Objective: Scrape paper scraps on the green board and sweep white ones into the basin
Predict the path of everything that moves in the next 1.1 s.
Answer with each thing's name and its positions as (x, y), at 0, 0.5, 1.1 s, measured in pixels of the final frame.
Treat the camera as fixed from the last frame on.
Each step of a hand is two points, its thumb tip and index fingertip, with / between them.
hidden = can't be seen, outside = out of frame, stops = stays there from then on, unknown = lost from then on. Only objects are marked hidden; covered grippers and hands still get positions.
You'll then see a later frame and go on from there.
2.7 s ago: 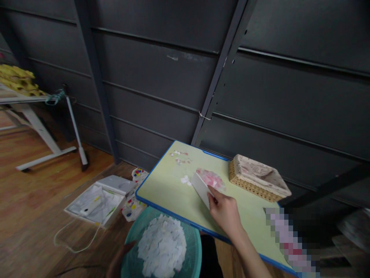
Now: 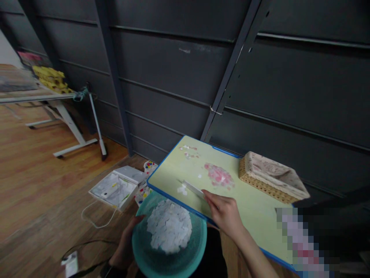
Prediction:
white flat scraper: (195, 191) (209, 180) (189, 206)
white paper scraps: (183, 189) (179, 197) (175, 203)
right hand: (209, 200)/(201, 193) (220, 191)/(215, 184) (205, 215)/(196, 209)

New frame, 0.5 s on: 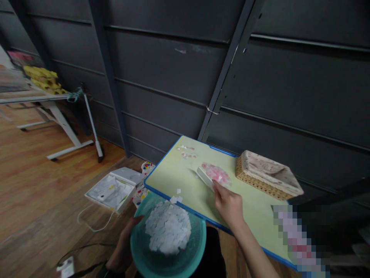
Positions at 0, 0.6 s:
white flat scraper: (206, 179) (186, 206)
white paper scraps: (177, 197) (173, 204)
right hand: (217, 190)/(212, 184) (203, 215)/(193, 209)

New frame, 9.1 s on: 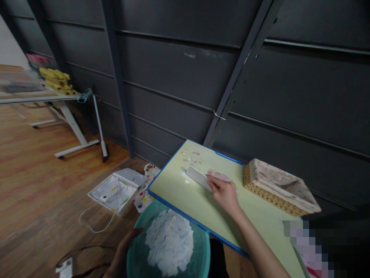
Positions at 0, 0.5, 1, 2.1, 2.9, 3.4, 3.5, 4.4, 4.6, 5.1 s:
white flat scraper: (199, 178) (200, 181) (198, 185) (197, 186) (198, 177) (205, 180) (207, 179) (197, 196) (192, 204) (192, 199)
right hand: (210, 182)/(205, 178) (213, 183)/(206, 180) (212, 188)/(204, 185) (215, 191)/(204, 188) (211, 177)/(204, 175) (219, 179)/(211, 175) (220, 180)/(212, 176) (215, 204)/(205, 199) (211, 210)/(199, 206) (211, 208)/(200, 203)

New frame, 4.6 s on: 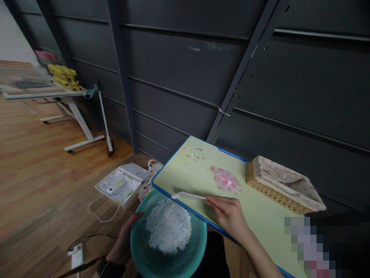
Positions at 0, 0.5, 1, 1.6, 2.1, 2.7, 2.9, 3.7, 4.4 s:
white flat scraper: (194, 197) (194, 192) (207, 164) (201, 150) (197, 148) (185, 158) (183, 185) (195, 147) (202, 150)
left hand: (146, 215)/(147, 219) (145, 214)/(145, 218) (144, 213)/(146, 216) (138, 219)/(139, 219) (137, 220)/(136, 219) (136, 216)/(140, 216) (139, 216)/(140, 219) (139, 214)/(142, 216) (140, 215)/(141, 219)
right hand: (213, 203)/(201, 199) (213, 201)/(202, 196) (220, 169)/(215, 165) (209, 148)/(206, 146) (205, 146)/(202, 145) (195, 157)/(190, 159) (199, 185)/(190, 185) (204, 147)/(201, 144) (211, 148)/(208, 146)

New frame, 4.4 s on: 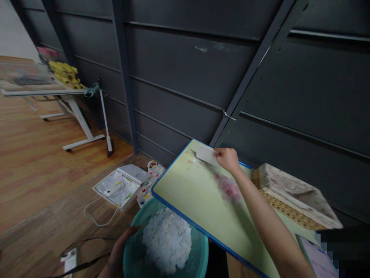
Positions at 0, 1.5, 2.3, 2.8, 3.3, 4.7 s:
white flat scraper: (206, 155) (198, 153) (199, 163) (193, 162) (189, 161) (186, 194)
teal plastic basin: (166, 243) hidden (165, 246) (166, 248) (167, 247) (162, 254)
right hand: (216, 154)/(213, 151) (206, 152)/(203, 149) (210, 160)/(204, 159) (202, 158)/(197, 159) (200, 159)/(195, 159) (198, 209)/(190, 199)

